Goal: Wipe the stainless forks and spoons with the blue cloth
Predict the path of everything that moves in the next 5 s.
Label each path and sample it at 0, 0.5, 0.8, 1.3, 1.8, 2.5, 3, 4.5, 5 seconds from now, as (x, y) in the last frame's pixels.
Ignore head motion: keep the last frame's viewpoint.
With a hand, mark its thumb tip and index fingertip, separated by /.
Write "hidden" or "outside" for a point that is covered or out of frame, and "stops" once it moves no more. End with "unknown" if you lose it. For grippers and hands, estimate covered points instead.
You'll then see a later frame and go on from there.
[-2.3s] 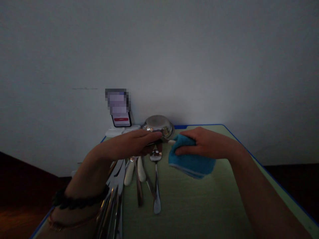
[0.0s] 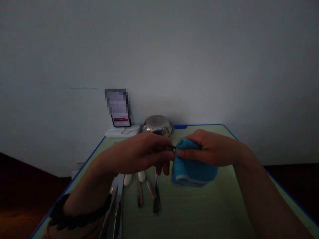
blue cloth: (193, 166) (200, 166) (197, 170) (204, 171) (205, 170) (212, 164) (203, 168) (149, 132) (167, 134)
steel fork with white handle: (173, 149) (176, 146) (172, 151) (173, 154) (178, 154) (184, 143) (176, 150) (138, 118) (150, 117)
left hand: (176, 158)/(175, 167) (173, 151)/(175, 148) (169, 154)/(167, 156) (171, 162)/(163, 172) (176, 157)/(160, 171) (180, 154)/(180, 144) (175, 147)/(168, 160) (129, 109)/(129, 122) (148, 110)/(148, 114)
right hand: (178, 157)/(190, 161) (180, 157)/(184, 157) (176, 165)/(178, 161) (181, 160)/(188, 163) (187, 161)/(187, 160) (192, 150)/(192, 151) (181, 159)/(186, 159) (140, 121)/(144, 124) (148, 123)/(152, 130)

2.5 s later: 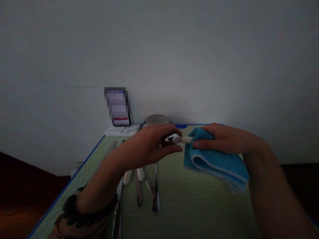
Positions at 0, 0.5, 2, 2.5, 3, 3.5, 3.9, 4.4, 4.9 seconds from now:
blue cloth: (215, 161) (205, 165) (150, 128) (168, 130) (215, 129) (237, 134) (213, 129) (209, 124) (213, 127)
steel fork with white handle: (185, 139) (178, 146) (139, 115) (151, 113) (192, 108) (205, 115) (189, 108) (195, 109) (190, 117)
left hand: (182, 150)/(181, 140) (176, 144)/(169, 157) (130, 105)/(129, 118) (148, 105)/(149, 110) (179, 98)/(177, 102) (189, 119)/(190, 106) (182, 117)/(191, 100) (185, 117)/(189, 114) (190, 120)/(190, 124)
right hand: (194, 147)/(193, 148) (182, 155)/(187, 156) (140, 117)/(145, 121) (149, 119)/(153, 126) (210, 125)/(194, 110) (219, 122)/(215, 125) (197, 117)/(197, 123) (202, 116)/(202, 120) (200, 118)/(201, 123)

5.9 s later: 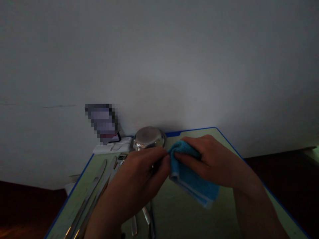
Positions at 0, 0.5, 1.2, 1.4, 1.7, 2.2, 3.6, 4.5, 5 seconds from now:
blue cloth: (192, 175) (190, 186) (200, 179) (207, 180) (206, 184) (205, 186) (202, 186) (202, 189) (208, 188)
steel fork with white handle: (180, 171) (167, 154) (178, 158) (179, 157) (181, 162) (176, 166) (174, 169) (176, 161) (178, 164)
left hand: (169, 159)/(165, 173) (155, 145)/(155, 157) (164, 151)/(164, 160) (163, 151)/(164, 159) (170, 156)/(168, 165) (163, 155)/(157, 174) (175, 165)/(170, 176) (177, 166)/(168, 175) (156, 163)/(155, 171)
right hand: (177, 155)/(185, 159) (173, 169)/(174, 164) (184, 169)/(187, 165) (192, 173)/(194, 165) (185, 173)/(188, 165) (181, 177)/(188, 171) (177, 175)/(186, 171) (178, 175)/(187, 174) (187, 177)/(189, 172)

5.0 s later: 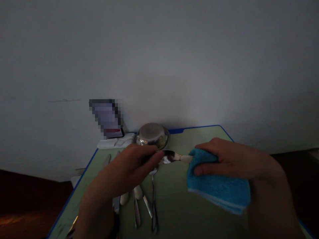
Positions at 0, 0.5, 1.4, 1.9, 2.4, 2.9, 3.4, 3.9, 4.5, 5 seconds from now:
blue cloth: (217, 184) (211, 183) (219, 178) (212, 179) (219, 176) (209, 152) (218, 181) (218, 181) (219, 180) (210, 185)
steel fork with white handle: (184, 159) (180, 160) (182, 157) (183, 157) (188, 154) (196, 142) (187, 157) (187, 157) (189, 154) (184, 159)
left hand: (162, 157)/(161, 166) (171, 159)/(166, 170) (163, 159)/(165, 160) (173, 150)/(171, 166) (177, 154)/(174, 166) (173, 142)/(175, 164) (178, 154)/(174, 175) (178, 156)/(181, 167) (168, 150)/(166, 159) (174, 154)/(169, 165)
right hand: (196, 172)/(196, 167) (188, 173)/(190, 167) (198, 168)/(197, 160) (188, 171)/(189, 162) (196, 168)/(195, 152) (200, 151)/(193, 140) (192, 169)/(192, 160) (191, 169)/(191, 160) (197, 168)/(198, 163) (186, 174)/(191, 167)

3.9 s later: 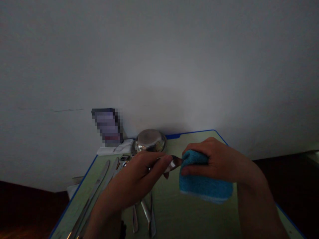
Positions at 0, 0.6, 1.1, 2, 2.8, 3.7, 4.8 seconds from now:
blue cloth: (204, 181) (206, 180) (199, 185) (197, 177) (201, 181) (188, 182) (194, 182)
steel fork with white handle: (179, 161) (182, 159) (177, 163) (179, 163) (177, 165) (168, 169) (172, 163)
left hand: (171, 161)/(175, 171) (164, 156)/(163, 164) (169, 159)/(165, 169) (166, 167)/(167, 168) (166, 176)/(167, 171) (170, 175)/(171, 183) (169, 169)/(169, 174)
right hand: (182, 171)/(184, 164) (187, 170)/(191, 166) (179, 176)/(184, 170) (182, 176)/(185, 166) (181, 170)/(187, 170) (171, 174)/(176, 172) (176, 172)/(180, 172)

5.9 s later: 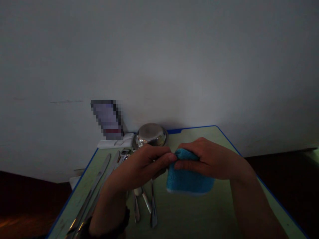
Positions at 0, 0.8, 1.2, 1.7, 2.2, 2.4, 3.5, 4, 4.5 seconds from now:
blue cloth: (189, 176) (201, 179) (202, 181) (194, 160) (195, 176) (192, 177) (197, 181) (201, 205) (202, 206)
steel fork with white handle: (173, 159) (175, 160) (176, 160) (177, 147) (175, 151) (173, 150) (173, 155) (177, 172) (181, 174)
left hand: (175, 158)/(164, 171) (168, 156)/(163, 167) (162, 161)/(156, 167) (162, 147)/(161, 158) (168, 150)/(166, 155) (170, 153)/(168, 158) (158, 150)/(155, 156) (163, 165)/(161, 170) (167, 178)/(165, 186)
right hand: (176, 166)/(183, 165) (182, 169)/(187, 168) (184, 167)/(184, 168) (184, 154)/(175, 141) (178, 158)/(186, 162) (173, 157)/(182, 161) (178, 167)/(184, 168) (183, 189)/(190, 186) (184, 188)/(192, 190)

